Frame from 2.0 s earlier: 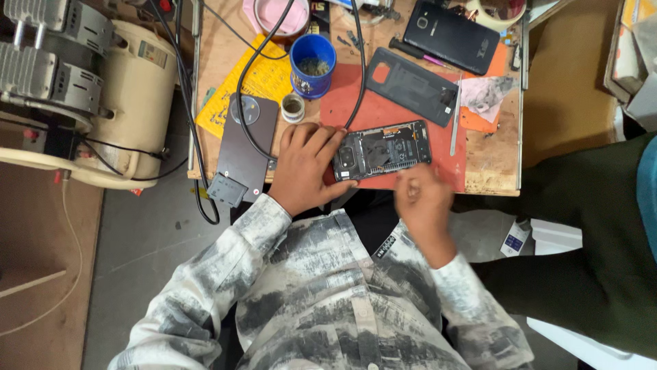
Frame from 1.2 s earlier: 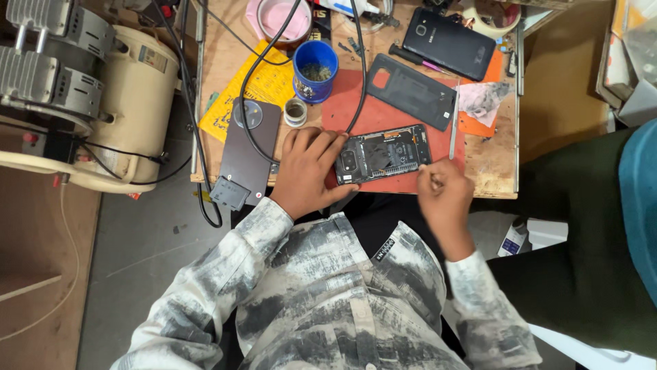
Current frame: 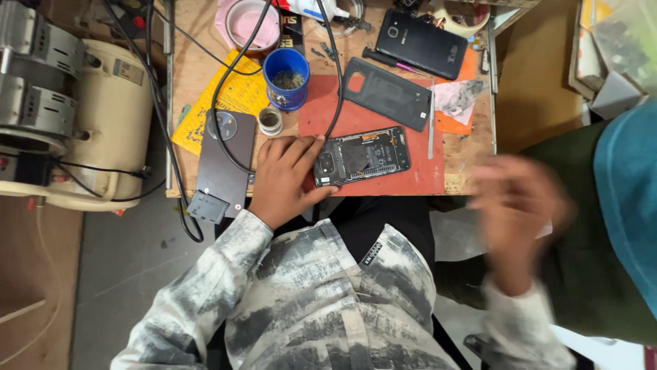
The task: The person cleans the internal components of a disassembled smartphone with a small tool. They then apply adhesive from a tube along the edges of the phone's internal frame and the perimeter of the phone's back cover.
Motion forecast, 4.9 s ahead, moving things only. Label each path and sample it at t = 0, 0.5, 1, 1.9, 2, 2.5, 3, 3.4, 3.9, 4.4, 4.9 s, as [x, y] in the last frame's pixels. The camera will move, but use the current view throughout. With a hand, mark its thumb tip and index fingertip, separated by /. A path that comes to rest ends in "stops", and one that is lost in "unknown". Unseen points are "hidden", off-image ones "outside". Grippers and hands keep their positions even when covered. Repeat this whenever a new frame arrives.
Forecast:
small metal cleaning tool: hidden [415, 185] [401, 184] [395, 181] [400, 181] [398, 180] [386, 185] [391, 185] [394, 188] [391, 186] [386, 185]
right hand: [493, 175]/[496, 168] [410, 178]/[409, 179] [399, 180]/[396, 180] [391, 181]/[389, 182] [394, 178]/[390, 179] [387, 177]/[385, 178] [382, 180]/[381, 181] stops

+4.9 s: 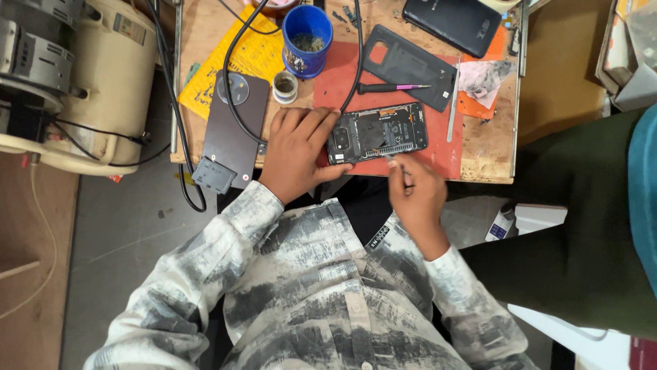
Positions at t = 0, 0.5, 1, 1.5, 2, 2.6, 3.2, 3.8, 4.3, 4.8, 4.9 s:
right hand: [393, 164]/[394, 160] [398, 164]/[397, 158] [395, 163]/[394, 159] [396, 161]/[395, 156] [393, 162]/[393, 154] [393, 162]/[392, 155] [392, 164]/[392, 158] [395, 161]/[395, 158] [402, 160]/[403, 157] stops

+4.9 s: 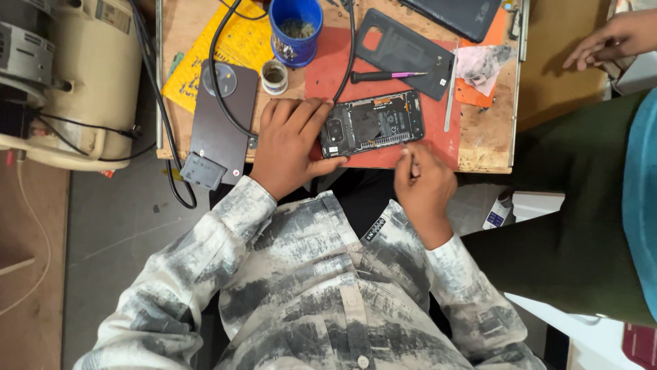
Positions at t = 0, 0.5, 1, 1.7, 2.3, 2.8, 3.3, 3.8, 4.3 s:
small metal cleaning tool: [412, 161] [406, 160] [412, 159] [399, 161] [388, 131] [353, 131] [389, 121] [401, 121] [412, 120]
right hand: [406, 152]/[407, 150] [404, 153]/[404, 152] [406, 150]/[405, 147] [397, 154]/[398, 149] [383, 124]/[386, 120] [348, 122]/[351, 116] [374, 114]/[375, 110] [391, 107]/[392, 105] [407, 108]/[408, 110]

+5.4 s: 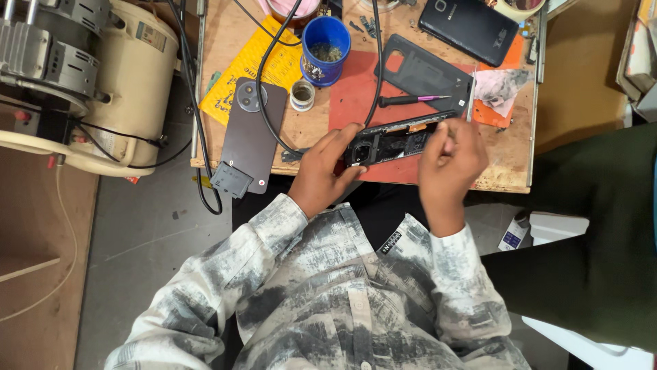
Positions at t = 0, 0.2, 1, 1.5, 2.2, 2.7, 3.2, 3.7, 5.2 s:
small metal cleaning tool: [448, 136] [450, 135] [454, 134] [435, 134] [439, 132] [439, 130] [429, 131] [454, 127] [424, 129]
right hand: [442, 126]/[442, 128] [444, 126]/[444, 127] [446, 122]/[445, 124] [434, 123]/[434, 128] [435, 122]/[433, 125] [434, 117]/[433, 121] [427, 122]/[426, 125] [443, 111]/[441, 116] [426, 115]/[428, 119]

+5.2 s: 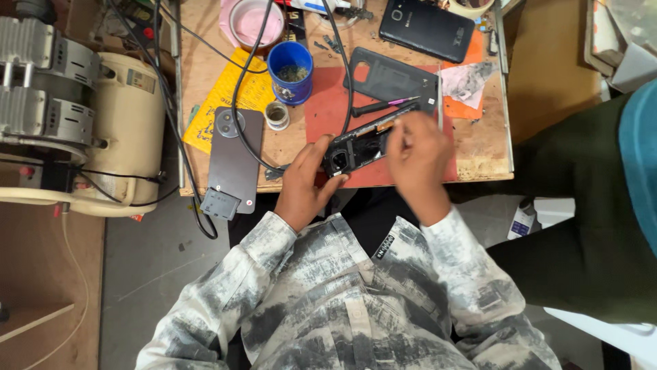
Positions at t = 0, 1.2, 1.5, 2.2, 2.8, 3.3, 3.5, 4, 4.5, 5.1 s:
opened black smartphone: [372, 142] [367, 144] [368, 147] [365, 164] [357, 170] [362, 158] stops
small metal cleaning tool: [402, 134] [411, 145] [432, 156] [421, 166] stops
black and purple screwdriver: [385, 105] [385, 105] [385, 105] [380, 117] [380, 94] [380, 66] [380, 53] stops
red and white glue tube: [313, 3] [313, 3] [313, 3] [313, 3] [313, 3] [319, 15] [377, 19] [411, 113] [399, 234] [364, 232]
small white tube cap: hidden hidden [342, 17] [342, 17] [342, 17] [373, 17] [433, 9] [496, 100] [449, 212] [407, 196]
left hand: [345, 179]/[331, 135] [342, 182]/[325, 136] [343, 186]/[320, 137] [341, 201]/[322, 147] [338, 203]/[324, 149] [337, 204]/[326, 146] [335, 205]/[323, 146] [347, 199]/[320, 143] [389, 271]/[393, 246] [366, 271]/[364, 248]
right hand: [402, 121]/[403, 125] [415, 144]/[410, 148] [428, 150]/[423, 155] [407, 115]/[405, 101] [393, 48]/[390, 35] [377, 16]/[373, 11] [432, 7]/[430, 5] [509, 90]/[499, 104] [448, 210]/[442, 209] [403, 205]/[403, 200]

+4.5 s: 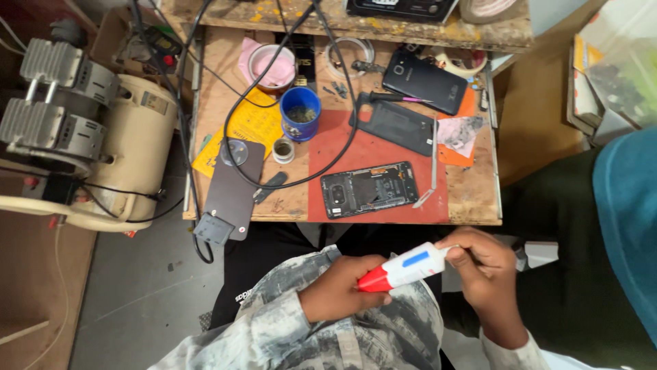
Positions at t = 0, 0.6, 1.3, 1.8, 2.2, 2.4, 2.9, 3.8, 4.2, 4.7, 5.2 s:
red and white glue tube: [402, 268] [370, 264] [352, 249] [352, 245] [354, 248] [343, 247] [357, 250] [425, 238] [419, 235] stops
small white tube cap: [451, 251] [414, 234] [373, 213] [383, 187] [369, 132] [353, 122] stops
left hand: [388, 304]/[393, 279] [366, 303]/[365, 279] [352, 284]/[356, 271] [352, 281]/[355, 266] [353, 284]/[359, 263] [352, 279]/[356, 256] [369, 282]/[364, 249] [339, 239]/[342, 208] stops
right hand: [448, 248]/[441, 247] [405, 240]/[405, 235] [376, 212]/[377, 214] [395, 184]/[388, 181] [373, 124]/[373, 122] [370, 132]/[372, 119] [381, 257]/[379, 250] [412, 239]/[413, 213] [403, 236]/[406, 211] [401, 236]/[405, 212] [400, 232]/[404, 210]

